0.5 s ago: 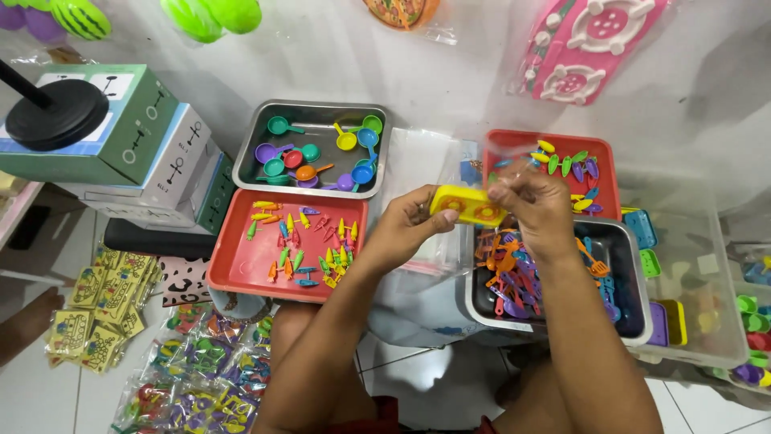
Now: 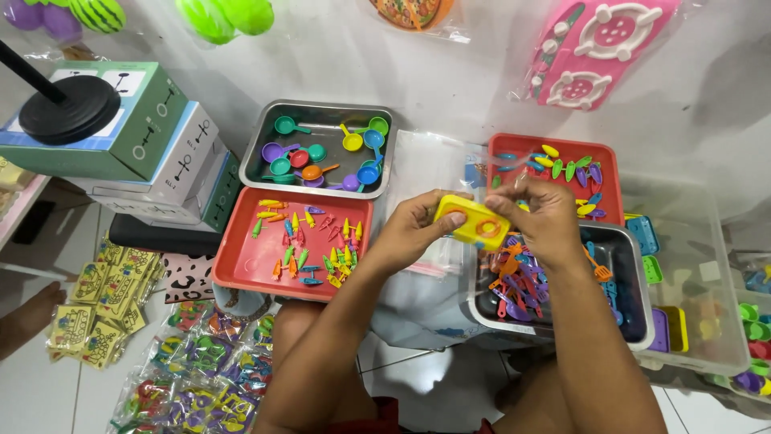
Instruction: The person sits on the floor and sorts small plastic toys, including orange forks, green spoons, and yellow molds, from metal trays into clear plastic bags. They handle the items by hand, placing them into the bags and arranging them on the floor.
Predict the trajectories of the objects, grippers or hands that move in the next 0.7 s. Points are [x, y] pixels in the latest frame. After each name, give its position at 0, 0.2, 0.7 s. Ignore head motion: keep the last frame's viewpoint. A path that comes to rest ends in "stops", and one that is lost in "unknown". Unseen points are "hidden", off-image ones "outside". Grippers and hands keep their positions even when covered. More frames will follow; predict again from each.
clear plastic bag: [492, 178] [474, 181] [463, 185]

